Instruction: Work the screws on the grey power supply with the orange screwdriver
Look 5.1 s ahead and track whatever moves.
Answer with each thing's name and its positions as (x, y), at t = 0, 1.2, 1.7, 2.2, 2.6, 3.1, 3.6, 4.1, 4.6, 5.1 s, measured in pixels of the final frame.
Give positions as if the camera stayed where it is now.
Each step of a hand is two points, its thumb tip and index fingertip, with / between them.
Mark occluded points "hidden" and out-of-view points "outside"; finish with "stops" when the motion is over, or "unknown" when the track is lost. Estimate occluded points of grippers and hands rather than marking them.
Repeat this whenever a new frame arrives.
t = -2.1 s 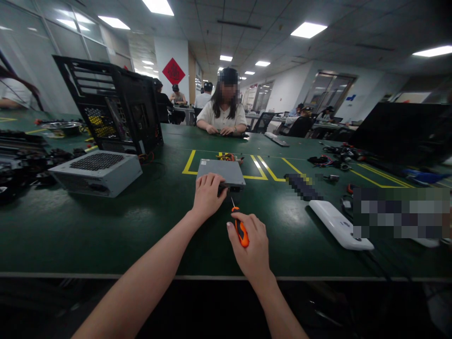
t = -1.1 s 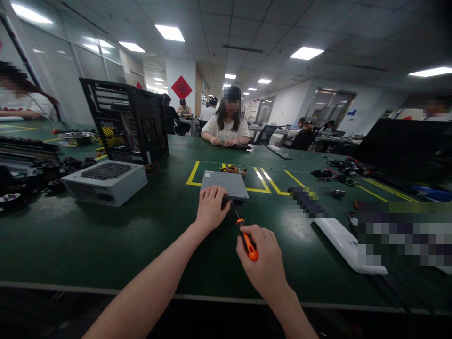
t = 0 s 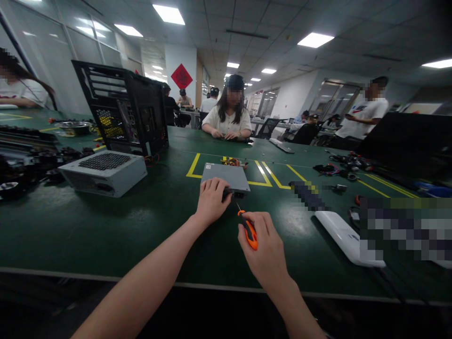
orange and black screwdriver: (247, 228) (249, 219) (247, 225) (246, 227) (247, 229) (251, 226) (247, 229) (268, 240) stops
left hand: (229, 195)/(229, 187) (229, 194)/(230, 187) (229, 195)/(229, 187) (229, 195)/(229, 187) (229, 194)/(229, 187) (229, 195)/(229, 187) (228, 194)/(229, 187) (225, 193)/(225, 190) (225, 212)/(225, 214) (228, 211)/(229, 213)
right hand: (245, 227)/(243, 217) (247, 226)/(245, 212) (247, 230)/(244, 220) (241, 228)/(243, 216) (243, 228)/(243, 215) (247, 225)/(249, 211) (243, 230)/(240, 219) (264, 239)/(265, 232) (264, 242)/(265, 236) (265, 242)/(266, 236)

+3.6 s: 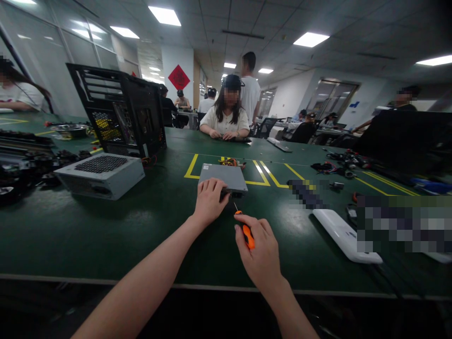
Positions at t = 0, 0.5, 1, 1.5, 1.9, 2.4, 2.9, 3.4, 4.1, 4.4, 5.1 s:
orange and black screwdriver: (244, 229) (265, 239) (265, 241) (264, 242) (276, 250) (285, 250) (283, 251) (279, 255) (273, 253) (274, 246) (267, 231)
left hand: (226, 195)/(226, 187) (222, 193)/(222, 191) (223, 212)/(223, 214) (226, 211)/(227, 213) (234, 206)/(236, 206) (238, 207)/(240, 208) (239, 209)/(240, 205) (240, 214)/(242, 207) (237, 206)/(236, 212) (236, 202)/(240, 209) (237, 206)/(239, 201)
right hand: (240, 230)/(237, 219) (261, 239)/(262, 231) (261, 242)/(261, 235) (262, 242)/(263, 235) (278, 246)/(284, 240) (289, 243)/(294, 238) (284, 246)/(291, 240) (274, 250)/(281, 237) (267, 251)/(274, 238) (268, 243)/(274, 232) (262, 230)/(265, 222)

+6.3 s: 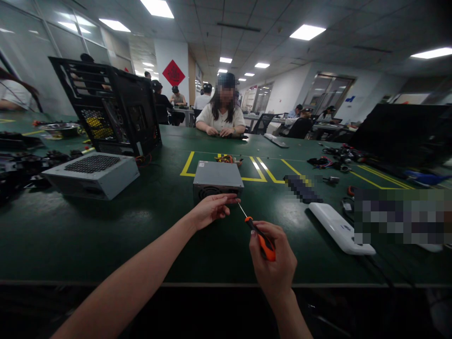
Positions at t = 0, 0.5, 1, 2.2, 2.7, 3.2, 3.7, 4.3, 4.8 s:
orange and black screwdriver: (259, 236) (256, 238) (260, 236) (260, 224) (257, 224) (257, 225) (259, 223) (260, 215) (265, 205)
left hand: (230, 199)/(237, 196) (232, 200)/(238, 194) (232, 205)/(238, 200) (230, 206)/(235, 196) stops
right hand: (255, 237)/(257, 229) (253, 238)/(250, 224) (256, 236)/(254, 223) (258, 229)/(262, 221) (252, 229)/(257, 223) (254, 229)/(259, 224) (258, 230)/(261, 222) (257, 223)/(260, 212) (263, 212)/(271, 205)

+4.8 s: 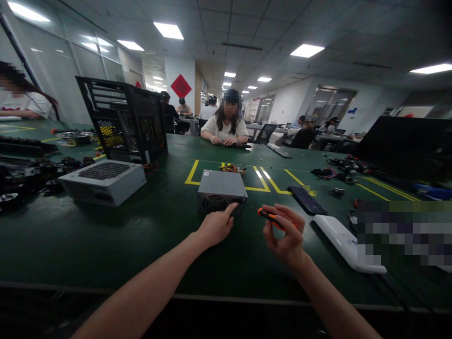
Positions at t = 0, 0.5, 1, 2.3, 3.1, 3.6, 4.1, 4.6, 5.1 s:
orange and black screwdriver: (269, 217) (262, 223) (262, 228) (264, 226) (265, 225) (261, 225) stops
right hand: (267, 223)/(275, 216) (256, 232)/(254, 229) (255, 234)/(250, 233) (256, 233)/(253, 232) (258, 232)/(257, 232) (256, 231)/(253, 232) (257, 231)/(255, 230) (256, 230)/(251, 230) (257, 231)/(255, 230)

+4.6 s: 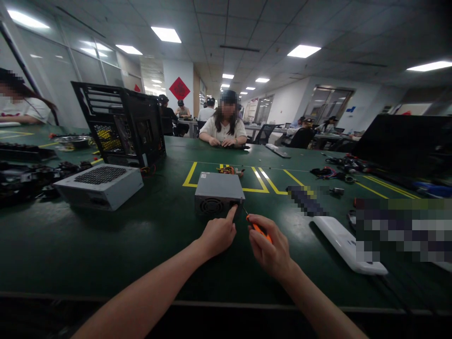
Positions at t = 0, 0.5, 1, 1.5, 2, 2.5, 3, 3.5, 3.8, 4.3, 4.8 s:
orange and black screwdriver: (257, 229) (258, 225) (254, 229) (259, 227) (256, 230) (256, 229) (258, 225) (257, 230) (260, 227) (255, 234) (258, 240)
right hand: (252, 233)/(247, 233) (253, 234)/(251, 234) (251, 235)/(248, 236) (255, 235)/(250, 233) (251, 239)/(245, 238) (252, 235)/(249, 233) (255, 232)/(252, 229) (253, 236)/(249, 237) (253, 234)/(250, 235) (250, 237)/(249, 238) (253, 245)/(254, 240)

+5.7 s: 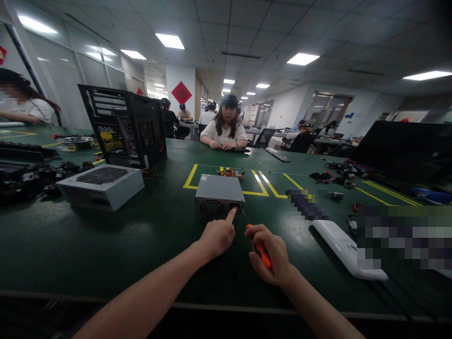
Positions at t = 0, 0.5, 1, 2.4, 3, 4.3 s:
orange and black screwdriver: (258, 246) (257, 246) (257, 247) (259, 231) (259, 233) (263, 228)
right hand: (252, 255)/(252, 247) (249, 257)/(251, 248) (249, 258)/(251, 252) (254, 242)/(250, 239) (255, 238)/(253, 236) (262, 235)/(259, 229)

